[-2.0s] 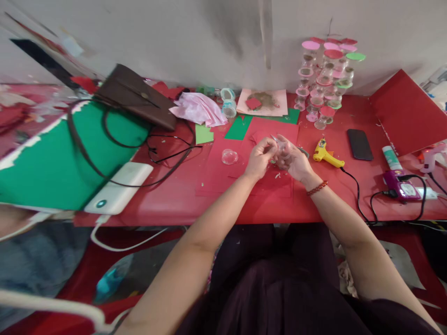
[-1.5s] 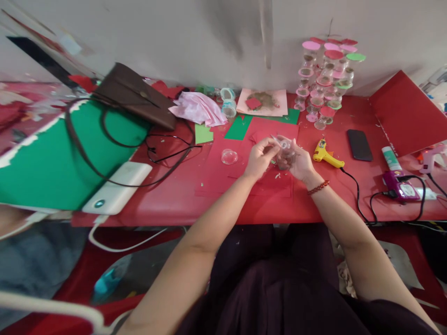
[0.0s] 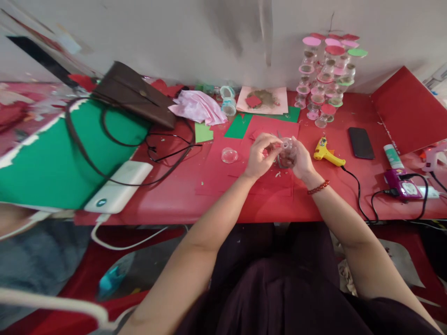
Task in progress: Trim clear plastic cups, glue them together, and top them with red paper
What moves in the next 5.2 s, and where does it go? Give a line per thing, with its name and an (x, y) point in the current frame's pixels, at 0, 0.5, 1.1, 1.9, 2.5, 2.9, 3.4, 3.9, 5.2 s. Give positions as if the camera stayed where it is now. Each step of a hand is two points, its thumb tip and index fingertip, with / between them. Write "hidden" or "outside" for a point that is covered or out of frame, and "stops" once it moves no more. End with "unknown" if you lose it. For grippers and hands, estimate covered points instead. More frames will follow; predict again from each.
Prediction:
clear plastic cup: (287, 152) (286, 153) (288, 152) (290, 152) (290, 152) (290, 153) (289, 154) (288, 156) (267, 143)
left hand: (283, 148)/(282, 146) (283, 150)/(282, 152) (287, 158)/(288, 141) (287, 154)/(289, 148) (286, 153)/(289, 149) (286, 153)/(288, 153) (285, 155)/(286, 156) (285, 155)/(284, 159) (273, 145)/(267, 138)
right hand: (290, 132)/(283, 144) (286, 134)/(282, 150) (289, 132)/(283, 148) (288, 134)/(287, 145) (288, 137)/(290, 147) (287, 140)/(289, 150) (286, 141)/(288, 151) (284, 140)/(288, 151) (316, 147)/(314, 139)

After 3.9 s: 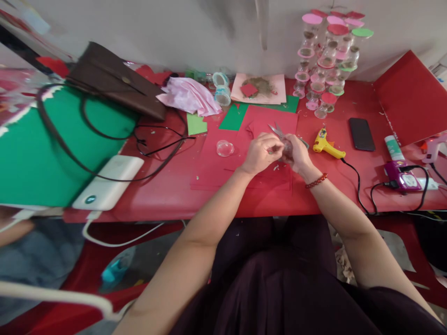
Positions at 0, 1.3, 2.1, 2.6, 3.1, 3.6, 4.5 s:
clear plastic cup: (286, 148) (265, 135) (264, 140) stops
clear plastic cup with red paper top: (225, 148) (225, 148) (224, 147) (254, 119) (253, 124) (239, 117) (241, 117)
yellow hot glue gun: (325, 144) (321, 137) (337, 123) (306, 112) (305, 121) (305, 121) (300, 124)
left hand: (283, 148)/(282, 151) (271, 137)/(265, 130) (231, 154)/(222, 145) (267, 131)/(259, 114) (265, 135)/(258, 120) (250, 122)/(242, 117) (233, 108)/(243, 112)
right hand: (283, 132)/(286, 143) (315, 139)/(313, 131) (328, 137)/(329, 132) (299, 119)/(297, 129) (297, 129)/(291, 140) (300, 126)/(293, 141) (298, 127)/(290, 144)

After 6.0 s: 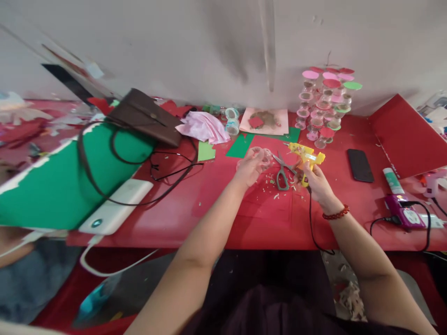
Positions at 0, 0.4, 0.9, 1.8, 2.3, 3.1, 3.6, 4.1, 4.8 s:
yellow hot glue gun: (307, 155) (297, 162) stops
right hand: (304, 160)/(296, 168) (295, 168)/(288, 177) (294, 168)/(290, 178) (292, 169)/(293, 183) (291, 169)/(295, 186) (287, 172)/(293, 188) stops

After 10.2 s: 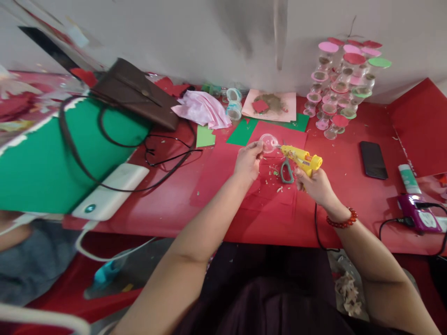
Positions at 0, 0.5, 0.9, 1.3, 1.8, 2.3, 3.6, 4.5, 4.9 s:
clear plastic cup: (268, 143) (269, 143) (270, 143) (262, 137) (227, 119) (232, 122) (271, 141) stops
clear plastic cup with red paper top: (241, 154) (241, 154) (241, 154) (241, 154) (241, 154) (263, 141) (287, 142) (288, 142) (284, 142)
yellow hot glue gun: (302, 159) (304, 158) (310, 155) (325, 158) (335, 173) stops
left hand: (265, 142)/(263, 146) (265, 142)/(262, 147) (265, 142)/(263, 146) (259, 135)/(256, 141) (217, 119)/(219, 122) (226, 121)/(225, 125) (273, 139)/(270, 144) (273, 146)/(276, 152) (273, 143)/(268, 149)
right hand: (290, 167)/(299, 185) (292, 165)/(300, 182) (298, 160)/(301, 178) (320, 166)/(327, 163) (272, 164)/(271, 151) (269, 148)/(266, 132) (289, 148)/(292, 130) (289, 146)/(285, 140) (276, 155)/(298, 125)

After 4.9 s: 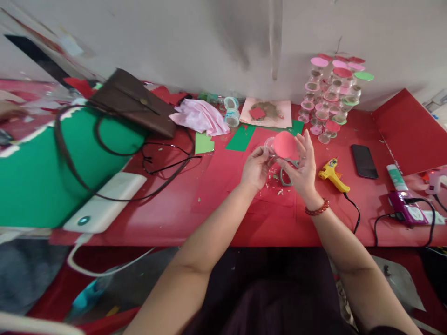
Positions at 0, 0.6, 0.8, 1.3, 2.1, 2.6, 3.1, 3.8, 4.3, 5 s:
clear plastic cup: (272, 147) (280, 151) (284, 155) (285, 153) (284, 159) (280, 159) (279, 155) (266, 143) (280, 149) (274, 149)
clear plastic cup with red paper top: (284, 146) (264, 140) (267, 144) (267, 149) (271, 158) (274, 159) (276, 159) (268, 155) (280, 161) (285, 160)
left hand: (273, 148)/(268, 154) (273, 154)/(275, 153) (274, 155)/(277, 154) (251, 135)/(259, 135) (267, 144)/(268, 140) (277, 154)/(272, 146) (274, 155)/(271, 148) (264, 149)/(260, 139) (275, 152)/(271, 149) (278, 151)/(277, 140)
right hand: (277, 159)/(296, 131) (271, 166)/(280, 142) (274, 162)/(282, 146) (278, 160)/(285, 140) (276, 164)/(279, 142) (278, 165)/(276, 142) (275, 164)/(278, 138) (283, 159)/(281, 154) (274, 164)/(277, 150) (276, 165)/(278, 152)

